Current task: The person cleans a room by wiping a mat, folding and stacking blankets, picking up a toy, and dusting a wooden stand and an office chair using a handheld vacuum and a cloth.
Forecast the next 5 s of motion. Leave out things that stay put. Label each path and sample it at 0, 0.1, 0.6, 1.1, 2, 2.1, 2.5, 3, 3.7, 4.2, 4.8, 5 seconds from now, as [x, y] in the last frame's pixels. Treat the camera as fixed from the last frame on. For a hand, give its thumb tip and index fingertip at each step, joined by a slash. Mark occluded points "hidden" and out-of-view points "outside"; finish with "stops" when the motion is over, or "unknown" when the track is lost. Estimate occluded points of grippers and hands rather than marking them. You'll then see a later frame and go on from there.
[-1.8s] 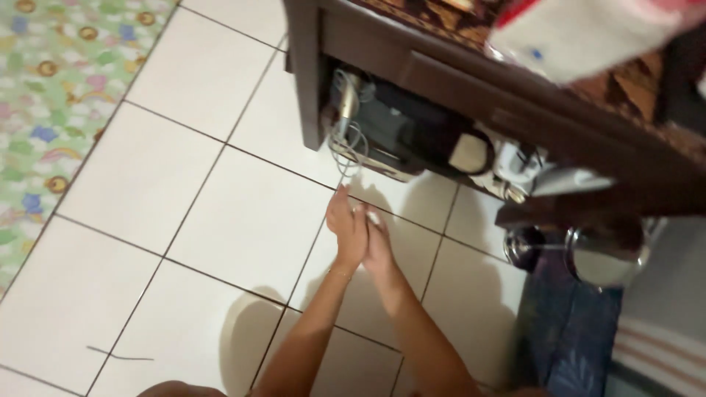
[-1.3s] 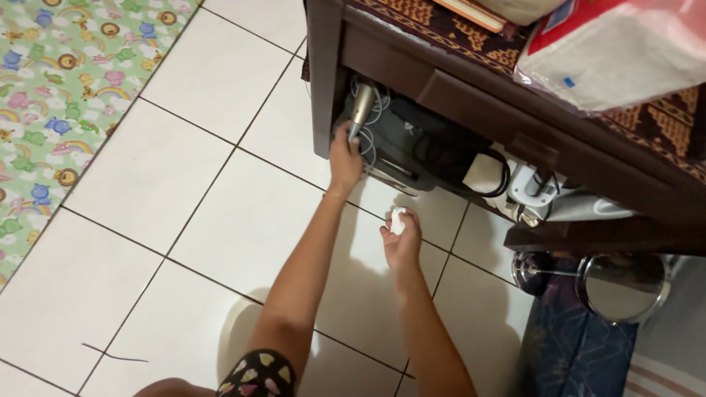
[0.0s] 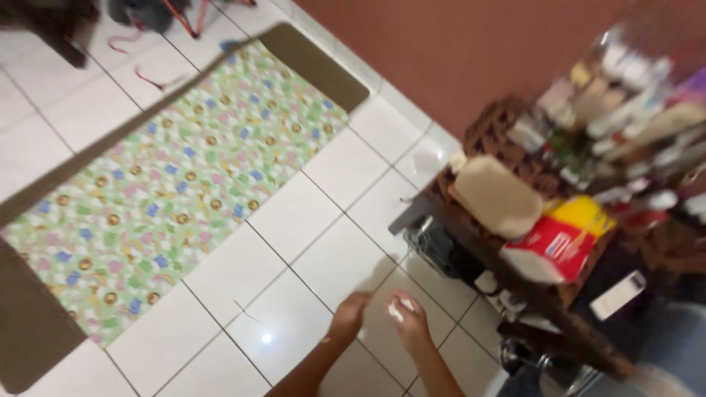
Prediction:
crumpled white tissue: [399, 310] [404, 312] [379, 268] [389, 200] [346, 96] [340, 90] hidden hidden hidden hidden hidden hidden
green animal-print mat: [179, 187] [179, 187] [179, 187] [179, 187] [179, 187] [179, 187] [179, 187] [179, 187] [212, 169] [213, 164] [210, 172] [209, 171]
left hand: [359, 306]/[372, 293] [335, 306]/[340, 325] [237, 311]/[242, 315] [235, 257]/[238, 259] [221, 126]/[225, 134] [223, 124]/[227, 132] [222, 150]/[227, 156] [248, 156]/[238, 154] [269, 147]/[243, 137] [270, 146]/[245, 135] [269, 140]/[250, 128] [266, 143]/[251, 128]
right hand: [394, 298]/[394, 292] [396, 299]/[394, 294] [382, 237]/[377, 246] [380, 177]/[382, 174] [335, 86]/[336, 90] [332, 84]/[332, 87] [329, 95]/[330, 97] [325, 110]/[331, 107] [315, 102]/[322, 100] [317, 98]/[324, 96] stops

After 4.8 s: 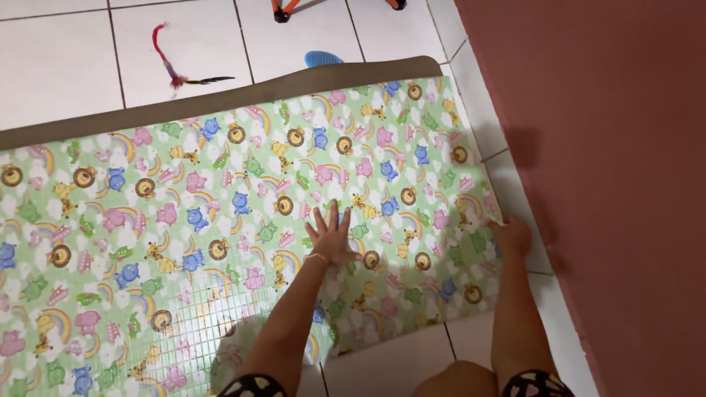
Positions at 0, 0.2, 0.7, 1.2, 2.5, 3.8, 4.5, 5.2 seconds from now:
green animal-print mat: [243, 240] [243, 235] [237, 232] [231, 235] [238, 241] [288, 178] stops
left hand: [367, 255]/[349, 209] [358, 248]/[349, 204] [258, 372]/[305, 313] [289, 375]/[319, 312] [268, 297]/[308, 267] outside unknown
right hand: [481, 219]/[501, 219] [480, 216]/[500, 217] [378, 269]/[387, 240] [343, 330]/[325, 287] [355, 242]/[358, 216] outside unknown

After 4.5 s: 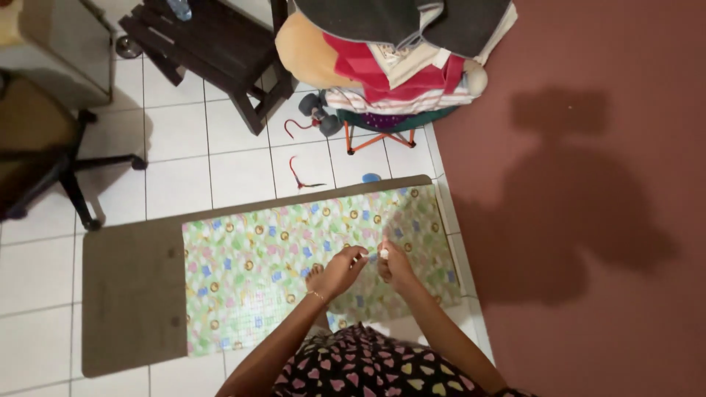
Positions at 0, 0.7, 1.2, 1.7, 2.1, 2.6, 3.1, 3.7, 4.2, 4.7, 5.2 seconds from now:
crumpled white tissue: [384, 254] [321, 148] [283, 57] [234, 51] [227, 56] [237, 53] [241, 60] stops
green patterned rug with dark gray backing: [397, 22] [397, 22] [397, 22] [397, 22] [397, 22] [397, 22] [405, 29] [393, 6] outside [372, 15] [370, 19]
left hand: [367, 257]/[368, 252] [325, 147]/[326, 139] [291, 61]/[289, 58] [242, 53]/[238, 52] [228, 58]/[228, 55] [239, 53]/[230, 52] [233, 43]/[216, 41] [337, 23]/outside outside [345, 25]/[315, 12] [350, 5]/[353, 3]
right hand: [384, 237]/[380, 253] [329, 145]/[322, 148] [317, 57]/[314, 58] [289, 49]/[290, 49] [270, 59]/[271, 61] [282, 68]/[284, 73] [351, 33]/[356, 38] outside [345, 54]/[374, 41] [349, 72]/[372, 61] [352, 75]/[382, 57]

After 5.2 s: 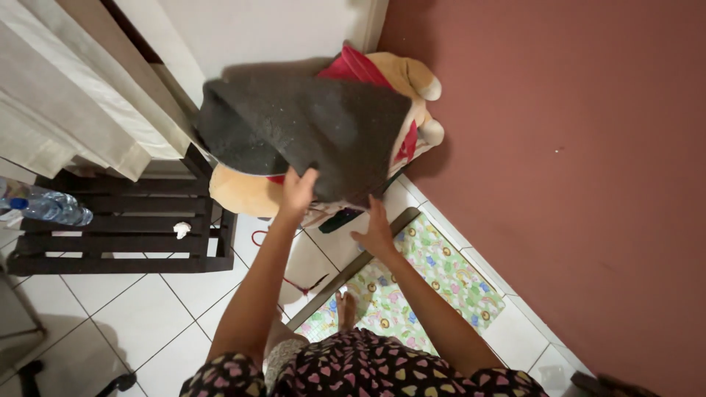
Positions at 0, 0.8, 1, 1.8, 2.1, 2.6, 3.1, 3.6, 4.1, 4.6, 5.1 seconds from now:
green patterned rug with dark gray backing: [309, 127] [342, 117] [370, 169] [364, 182] [347, 191] [334, 197] [350, 193] [311, 261] [282, 315] [290, 343] [327, 281]
left hand: [314, 171]/[312, 162] [376, 178]/[303, 115] [369, 178]/[339, 168] [219, 161]/[189, 168] [382, 147]/[374, 162] [366, 150]/[339, 140] [290, 217]/[287, 207] [243, 189]/[241, 189] [230, 341]/[247, 322] [259, 359]/[262, 372] [215, 272]/[215, 251]
right hand: [351, 231]/[371, 192] [485, 161]/[494, 148] [570, 165]/[565, 156] [631, 148]/[635, 148] [415, 149]/[397, 131] [374, 152]/[368, 133] [412, 178]/[406, 158] [284, 365]/[268, 377] [321, 356]/[304, 339] [346, 314]/[342, 273] [357, 267]/[360, 255]

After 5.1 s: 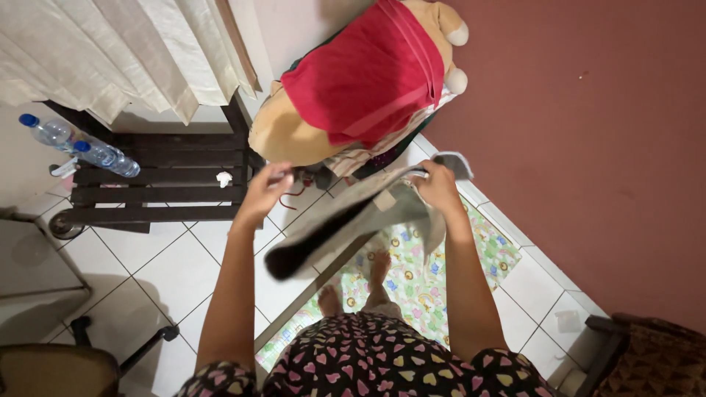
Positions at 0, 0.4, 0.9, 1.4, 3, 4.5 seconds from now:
green patterned rug with dark gray backing: [370, 215] [414, 171] [385, 192] [361, 179] [334, 164] [361, 201]
left hand: [293, 178]/[289, 163] [311, 234]/[290, 207] [281, 139]/[256, 144] [252, 112]/[256, 107] [305, 92]/[308, 73] [409, 117]/[422, 113]
right hand: [412, 179]/[413, 169] [428, 159]/[432, 147] [484, 162]/[486, 154] [481, 185]/[489, 181] [395, 222]/[399, 204] [379, 172]/[370, 179]

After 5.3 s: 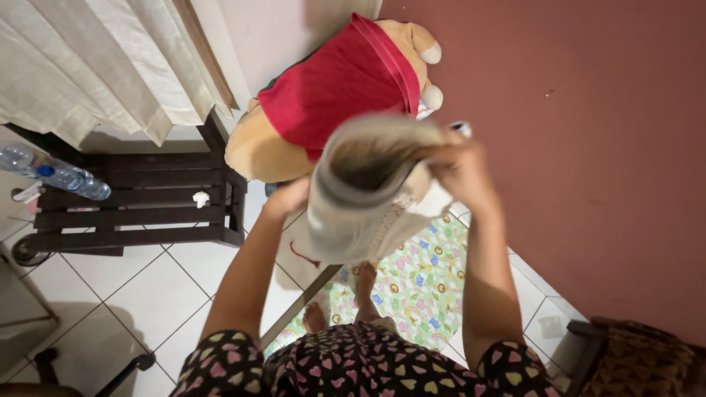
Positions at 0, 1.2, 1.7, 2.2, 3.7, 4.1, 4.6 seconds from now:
green patterned rug with dark gray backing: [375, 187] [340, 189] [366, 55] [353, 71] [352, 73] [358, 68] [353, 75]
left hand: [334, 172]/[344, 181] [328, 168]/[329, 162] [322, 11]/outside [275, 118]/[258, 153] [334, 107]/[322, 82] [364, 111]/[345, 75] [326, 92]/[320, 77]
right hand: [423, 160]/[416, 155] [402, 176]/[394, 189] [414, 75]/[415, 72] [411, 69]/[428, 80] [399, 81]/[406, 88] [408, 65]/[426, 74] [416, 76]/[445, 74]

